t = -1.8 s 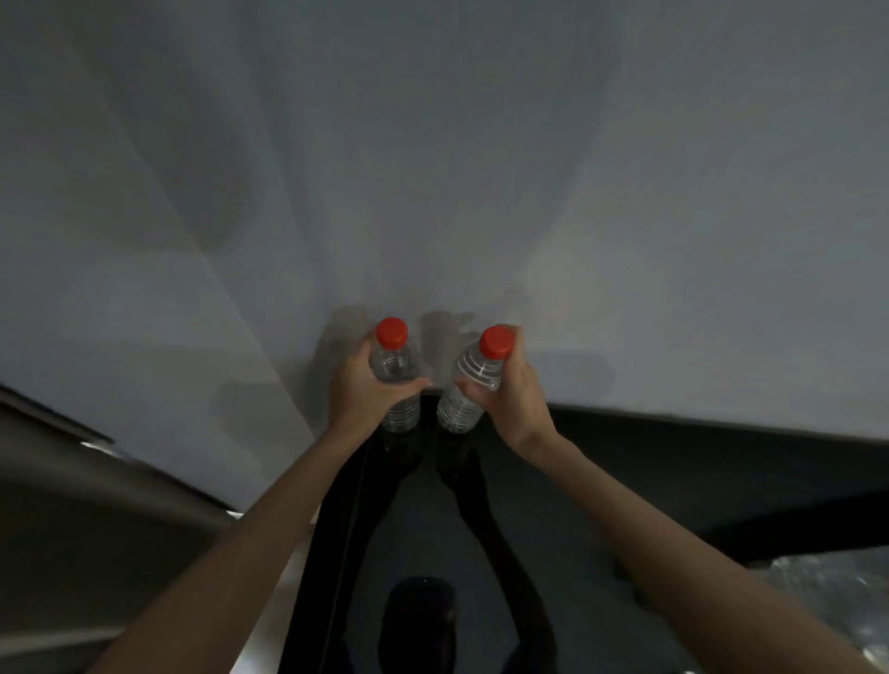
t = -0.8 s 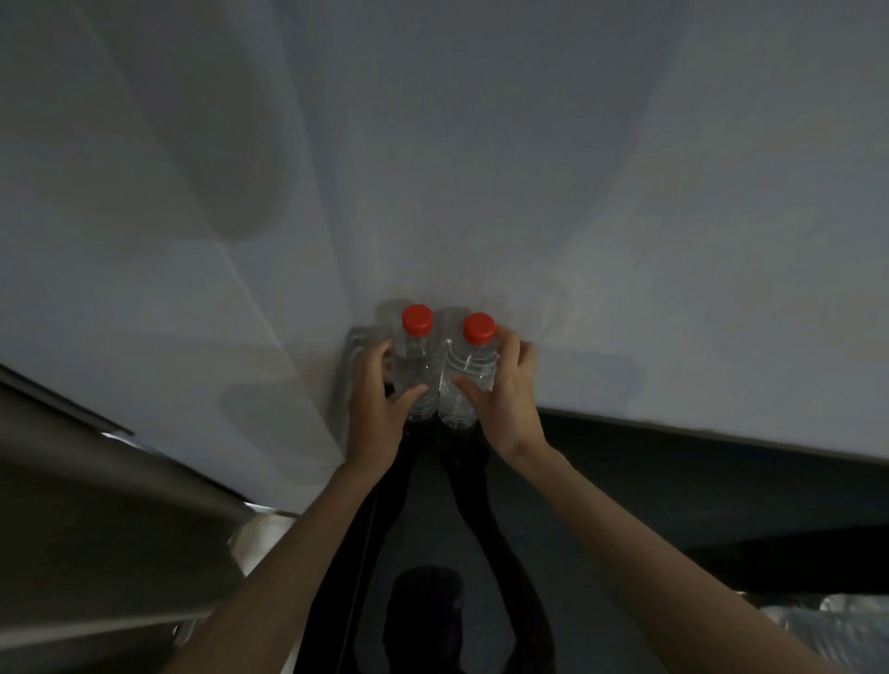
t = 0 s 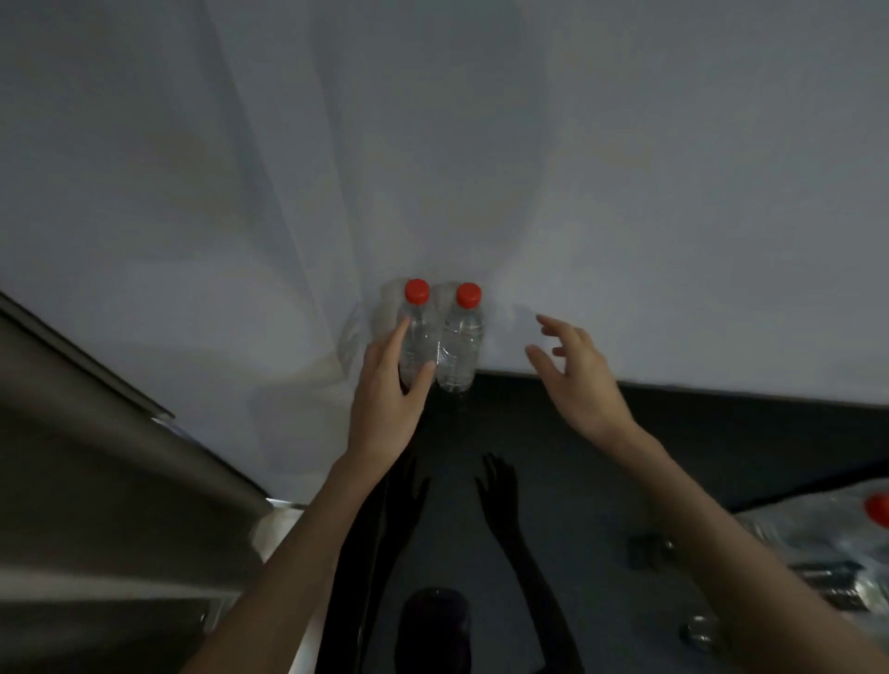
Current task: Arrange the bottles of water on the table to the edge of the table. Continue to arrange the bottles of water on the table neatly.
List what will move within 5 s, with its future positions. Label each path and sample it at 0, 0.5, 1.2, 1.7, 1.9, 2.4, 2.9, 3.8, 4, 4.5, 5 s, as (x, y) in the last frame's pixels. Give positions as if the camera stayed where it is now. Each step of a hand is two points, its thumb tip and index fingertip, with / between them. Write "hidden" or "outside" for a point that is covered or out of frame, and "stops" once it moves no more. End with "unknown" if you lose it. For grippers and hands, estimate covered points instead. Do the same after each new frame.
red-capped water bottle: hidden (779, 526) (779, 526) (783, 519) (767, 521) (642, 507) (482, 432) (485, 400) (484, 404) (501, 398) (549, 364)
red-capped water bottle: hidden outside outside outside outside (753, 515) (565, 422) (507, 342) stops
left hand: (430, 360)/(404, 313) (625, 421)/(610, 355) outside/(854, 457) (870, 564)/(838, 507) (853, 566)/(810, 499) (721, 550)/(676, 470) (526, 454)/(493, 400) (516, 420)/(496, 364) (503, 428)/(480, 380) (477, 428)/(478, 416) (526, 401)/(526, 400)
right hand: (531, 347)/(541, 312) (858, 492)/(863, 446) outside outside outside (773, 494)/(777, 477) (580, 399)/(586, 385) (506, 322)/(513, 287) (524, 322)/(523, 304) (506, 380)/(500, 351) (559, 334)/(561, 313)

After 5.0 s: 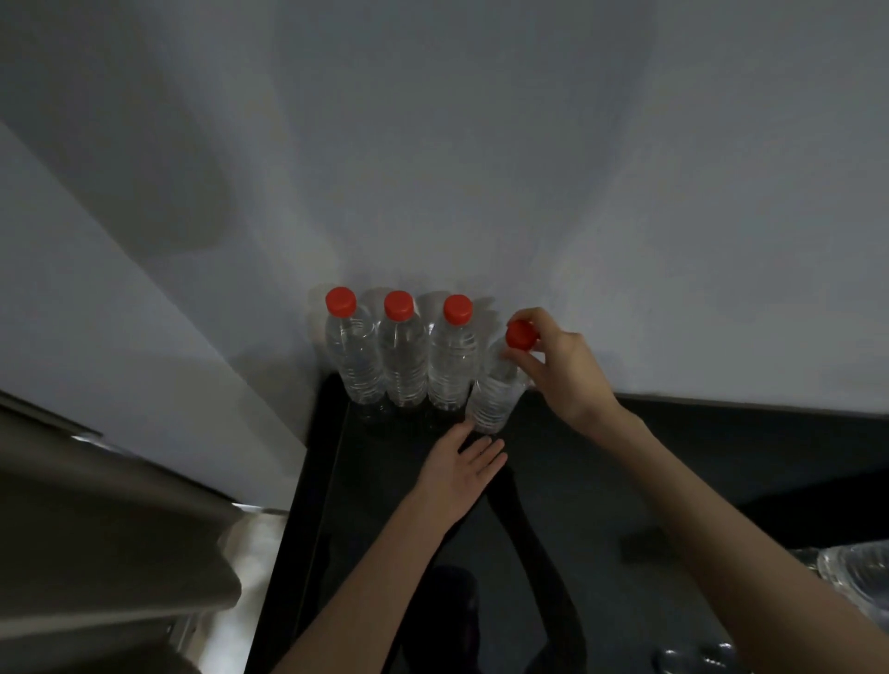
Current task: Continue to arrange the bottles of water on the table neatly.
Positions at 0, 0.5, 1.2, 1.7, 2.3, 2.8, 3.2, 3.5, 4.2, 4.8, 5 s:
red-capped water bottle: (500, 381) (502, 355) stops
green-capped water bottle: outside outside outside outside outside outside (754, 673) (603, 584) (359, 416) (345, 387) (345, 389)
green-capped water bottle: outside outside outside outside outside outside outside (754, 596) (443, 438) (396, 396) (398, 396)
left hand: (477, 422)/(482, 418) (477, 393)/(491, 394) (631, 443)/(626, 402) outside outside outside outside (687, 655)/(634, 582) (389, 434)/(350, 391) (374, 394)/(340, 358) (365, 405)/(324, 357)
right hand: (506, 350)/(510, 325) (501, 331)/(512, 297) (784, 465)/(782, 393) outside outside outside outside (821, 657)/(871, 589) (437, 451)/(452, 402) (370, 394)/(378, 339) (372, 403)/(386, 336)

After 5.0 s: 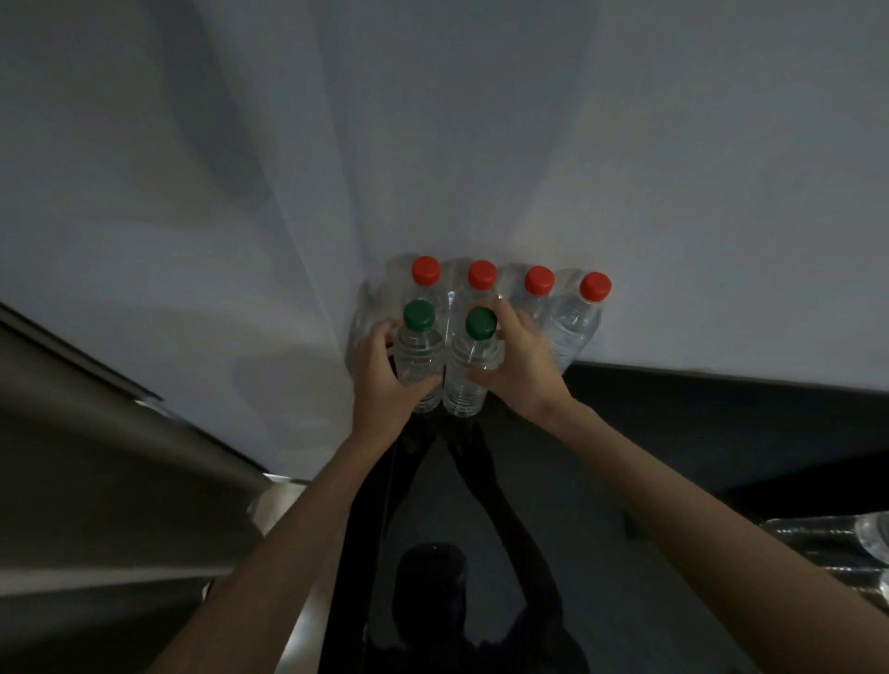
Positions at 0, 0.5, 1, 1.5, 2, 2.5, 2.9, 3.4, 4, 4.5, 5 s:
red-capped water bottle: outside outside outside outside outside outside outside outside (643, 530) (615, 392) (622, 362)
red-capped water bottle: outside outside outside outside outside outside outside outside (774, 551) (701, 411) (676, 363)
left hand: (450, 371)/(407, 324) (442, 378)/(407, 326) (551, 462)/(537, 390) outside outside outside outside outside (692, 582)/(663, 521) (652, 425)/(619, 381) (655, 387)/(627, 351)
right hand: (460, 368)/(473, 305) (466, 370)/(493, 309) (672, 497)/(683, 410) outside outside outside outside outside (799, 590)/(837, 546) (704, 422)/(731, 383) (676, 373)/(692, 334)

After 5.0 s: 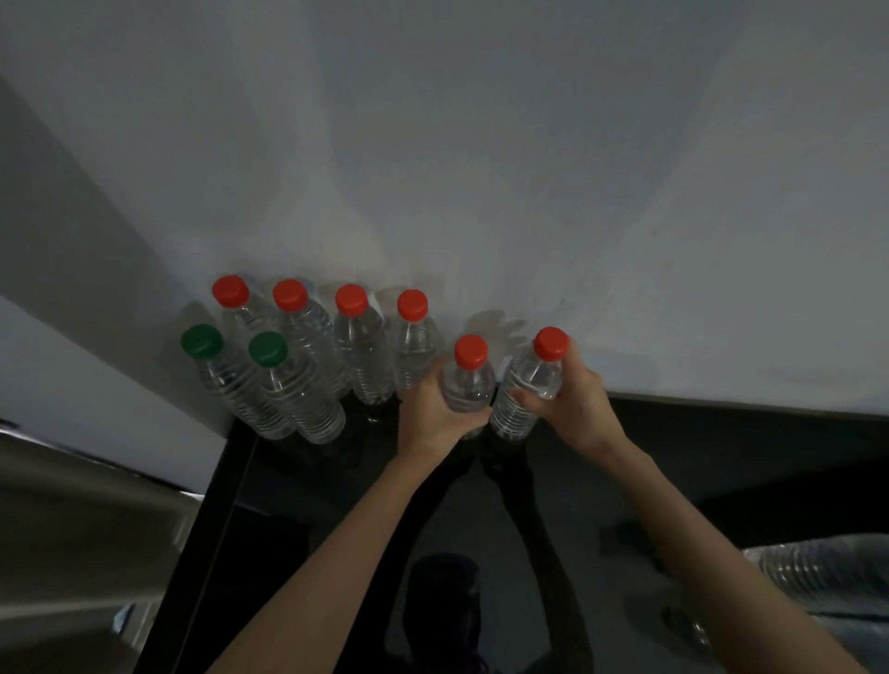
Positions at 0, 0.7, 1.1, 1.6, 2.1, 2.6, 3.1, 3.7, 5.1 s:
red-capped water bottle: (468, 385) (469, 364) (467, 353) (472, 346) stops
red-capped water bottle: (526, 385) (521, 378) (518, 356) stops
red-capped water bottle: outside outside outside outside outside outside outside outside (308, 512)
green-capped water bottle: outside outside outside outside outside outside outside outside (366, 401)
left hand: (495, 413)/(471, 373) (465, 401)/(472, 399) (471, 391)/(471, 382) (503, 414)/(485, 377) (816, 653)/(800, 537) outside outside outside (329, 547)/(306, 487)
right hand: (515, 397)/(533, 355) (503, 394)/(539, 347) (498, 371)/(540, 341) (555, 398)/(587, 341) outside outside outside outside (339, 385)/(361, 365)

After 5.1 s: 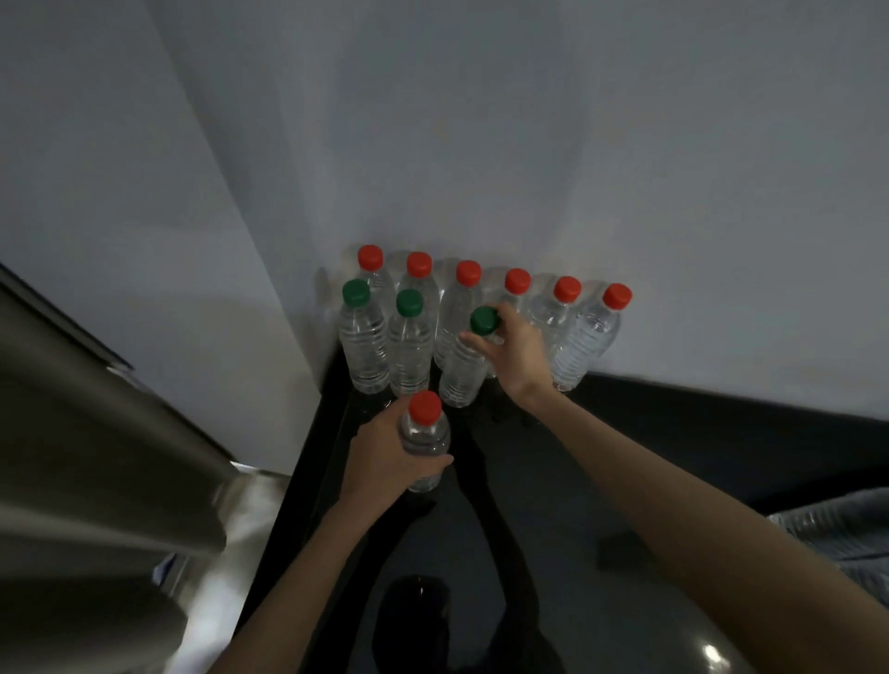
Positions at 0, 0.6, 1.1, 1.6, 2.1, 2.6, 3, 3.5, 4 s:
red-capped water bottle: (425, 441) (425, 443) (427, 444) (501, 392) (501, 357) stops
red-capped water bottle: (840, 525) (840, 525) (840, 525) (840, 525) (840, 525) (840, 525) (840, 525) (840, 525) (859, 508)
left hand: (452, 463)/(433, 415) (455, 470)/(431, 418) (421, 471)/(407, 451) (486, 407)/(481, 414) (488, 380)/(486, 392) (511, 397)/(502, 383) (648, 478)/(637, 433) outside outside
right hand: (463, 337)/(479, 324) (455, 335)/(460, 304) (425, 433)/(416, 398) (510, 372)/(510, 348) (505, 334)/(507, 308) (556, 355)/(544, 305) (793, 517)/(796, 454) outside outside

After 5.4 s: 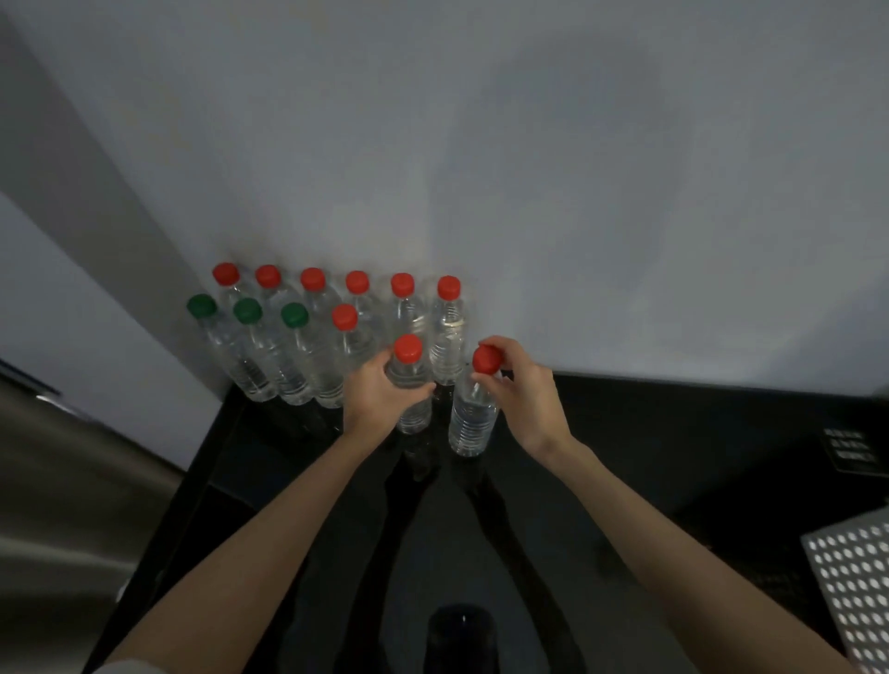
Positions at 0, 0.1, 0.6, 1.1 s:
red-capped water bottle: (475, 403) (462, 392) (453, 382) (456, 379)
left hand: (438, 387)/(417, 360) (432, 380)/(412, 356) (398, 394)/(381, 351) (400, 393)/(416, 414)
right hand: (476, 377)/(480, 344) (461, 365)/(465, 334) (438, 372)/(445, 328) (433, 390)/(461, 345)

